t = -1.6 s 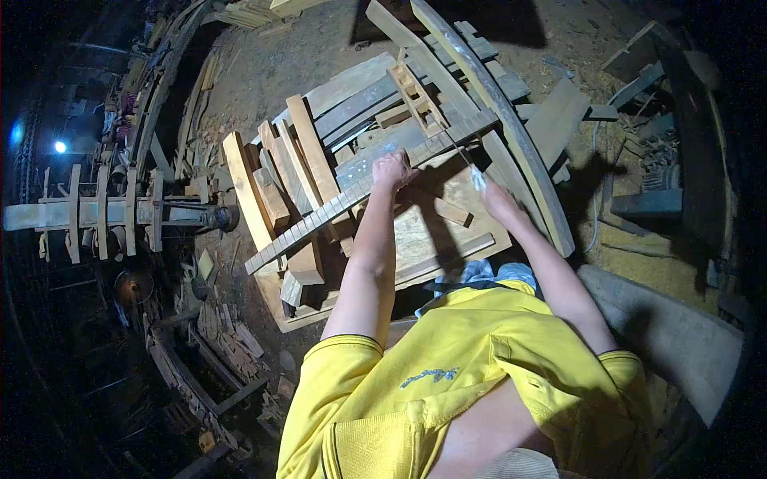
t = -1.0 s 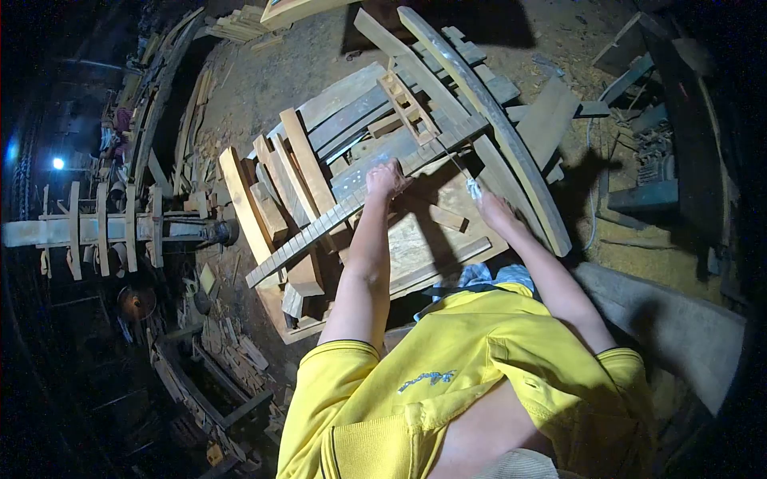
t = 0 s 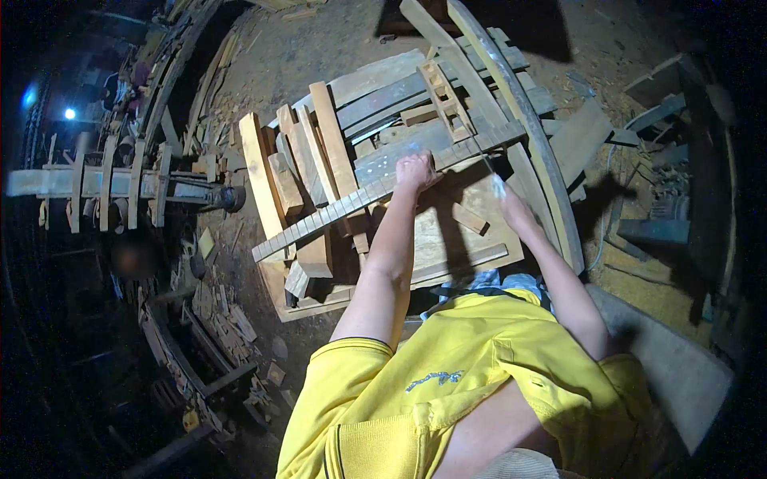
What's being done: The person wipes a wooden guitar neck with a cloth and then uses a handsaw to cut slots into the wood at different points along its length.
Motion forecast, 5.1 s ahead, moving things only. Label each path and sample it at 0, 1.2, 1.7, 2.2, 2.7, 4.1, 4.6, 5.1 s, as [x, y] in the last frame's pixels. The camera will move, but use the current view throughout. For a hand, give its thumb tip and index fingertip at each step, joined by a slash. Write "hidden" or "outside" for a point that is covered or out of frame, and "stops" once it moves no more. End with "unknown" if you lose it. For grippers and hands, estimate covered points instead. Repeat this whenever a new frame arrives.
handsaw with cloth-wrapped handle: [491, 171] [486, 160] [482, 155] [492, 174] [481, 153] [497, 179] [505, 155] [475, 162]
left hand: [438, 172]/[423, 159] [442, 174]/[425, 160] [442, 175]/[424, 159] [443, 175]/[426, 160] [442, 174]/[424, 160] [438, 171]/[423, 157] [425, 160]/[419, 151] [431, 165]/[417, 148]
right hand: [502, 195]/[504, 188] [496, 184]/[499, 179] [493, 180]/[497, 177] [503, 203]/[506, 198] [493, 177]/[497, 175] [512, 215]/[516, 196] [514, 193]/[518, 181] [490, 196]/[494, 182]

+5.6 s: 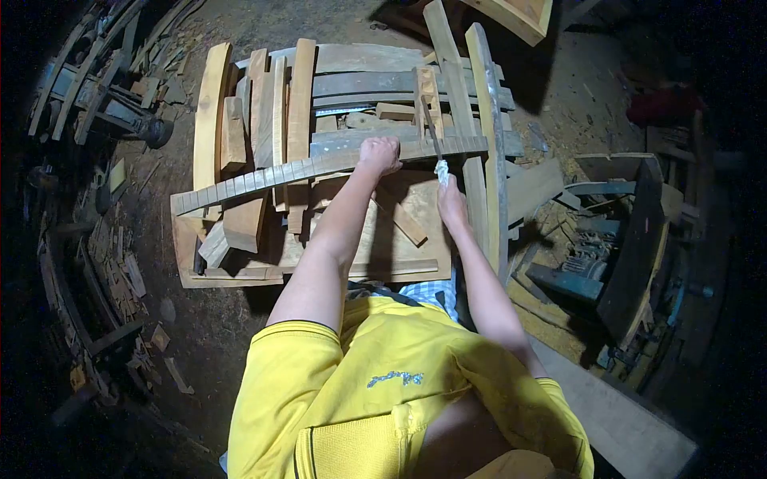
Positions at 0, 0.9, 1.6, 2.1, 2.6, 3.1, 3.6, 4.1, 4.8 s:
handsaw with cloth-wrapped handle: [437, 153] [440, 162] [435, 145] [434, 142] [450, 182] [438, 183] [429, 153] [433, 166] [429, 153]
right hand: [442, 185]/[448, 180] [444, 195]/[448, 191] [440, 178]/[445, 174] [440, 175]/[445, 171] [452, 218]/[457, 212] [443, 222]/[448, 216] [438, 187]/[441, 184] [439, 202]/[443, 196] [434, 187]/[439, 185]

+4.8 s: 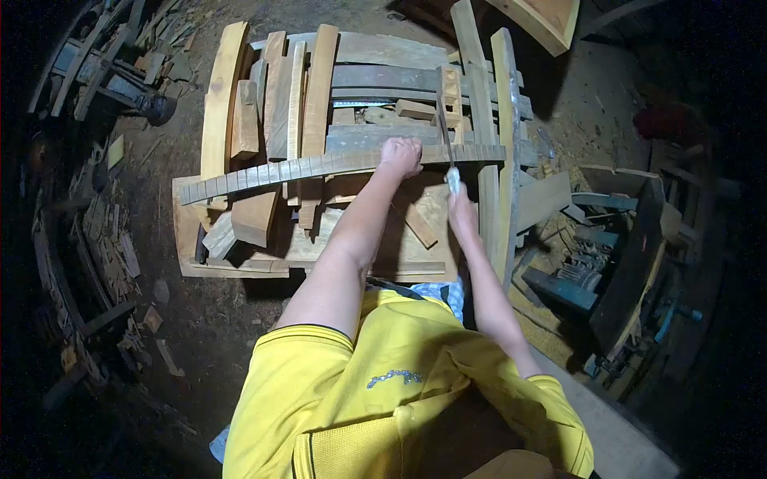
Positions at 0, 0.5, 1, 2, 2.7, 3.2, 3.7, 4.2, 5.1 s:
handsaw with cloth-wrapped handle: [451, 159] [454, 191] [453, 181] [450, 156] [448, 146] [452, 165] [456, 208] [459, 208] [454, 203]
right hand: [453, 194]/[457, 192] [455, 228]/[460, 221] [454, 219]/[459, 213] [452, 190]/[457, 186] [451, 179]/[457, 174] [455, 199]/[458, 196] [457, 250]/[461, 245] [458, 252]/[459, 252] [458, 243]/[463, 240]

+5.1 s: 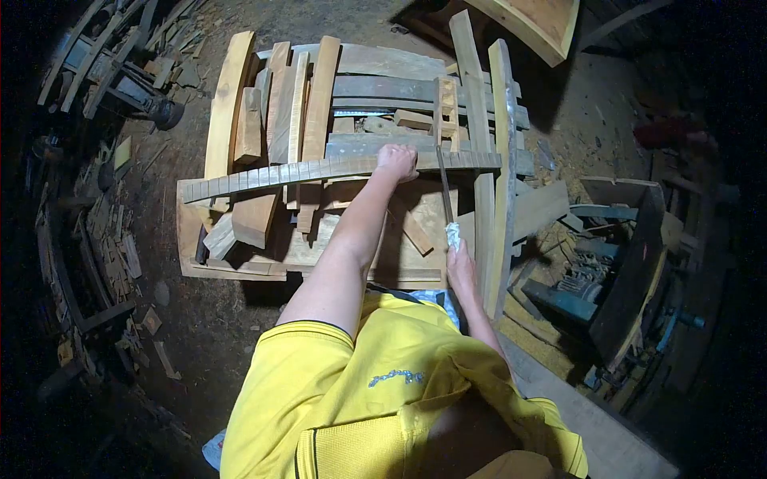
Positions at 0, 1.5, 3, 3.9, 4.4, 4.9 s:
handsaw with cloth-wrapped handle: [448, 208] [446, 209] [439, 163] [439, 162] [442, 176] [444, 212]
right hand: [452, 248]/[457, 246] [448, 244]/[452, 241] [443, 197]/[447, 193] [442, 191]/[449, 187] [444, 210]/[448, 208] [444, 248]/[447, 244]

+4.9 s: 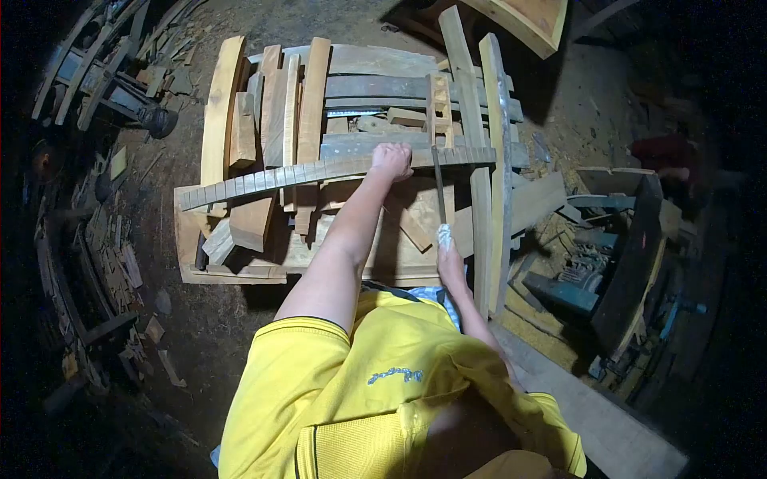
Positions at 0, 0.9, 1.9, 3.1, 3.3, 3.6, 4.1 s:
handsaw with cloth-wrapped handle: [441, 208] [437, 200] [425, 150] [437, 211] [428, 161] [433, 182] [424, 149]
right hand: [443, 244]/[445, 240] [442, 236]/[446, 231] [430, 182]/[434, 179] [441, 248]/[446, 242] [432, 191]/[437, 190] [434, 217]/[438, 210] [429, 179]/[435, 177]

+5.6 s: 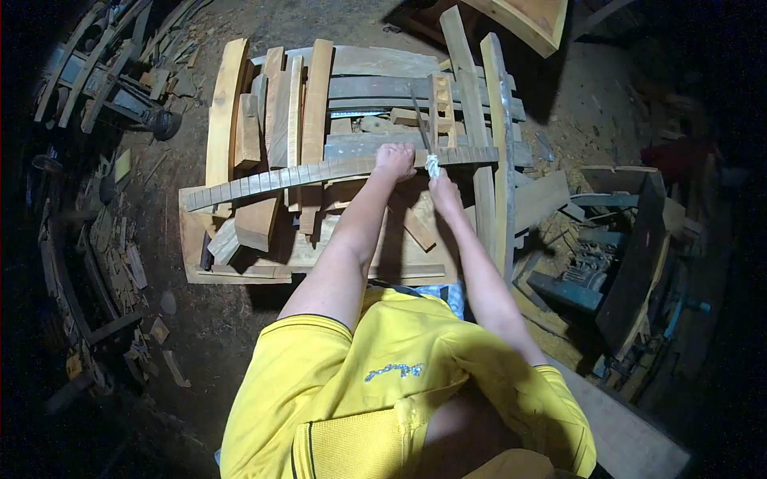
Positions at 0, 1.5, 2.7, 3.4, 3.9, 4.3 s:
handsaw with cloth-wrapped handle: [428, 148] [427, 149] [442, 206] [438, 193] [428, 147] [440, 204]
right hand: [434, 178]/[439, 176] [434, 178]/[438, 176] [445, 242]/[450, 236] [444, 228]/[447, 225] [434, 175]/[440, 177] [444, 238]/[447, 236]

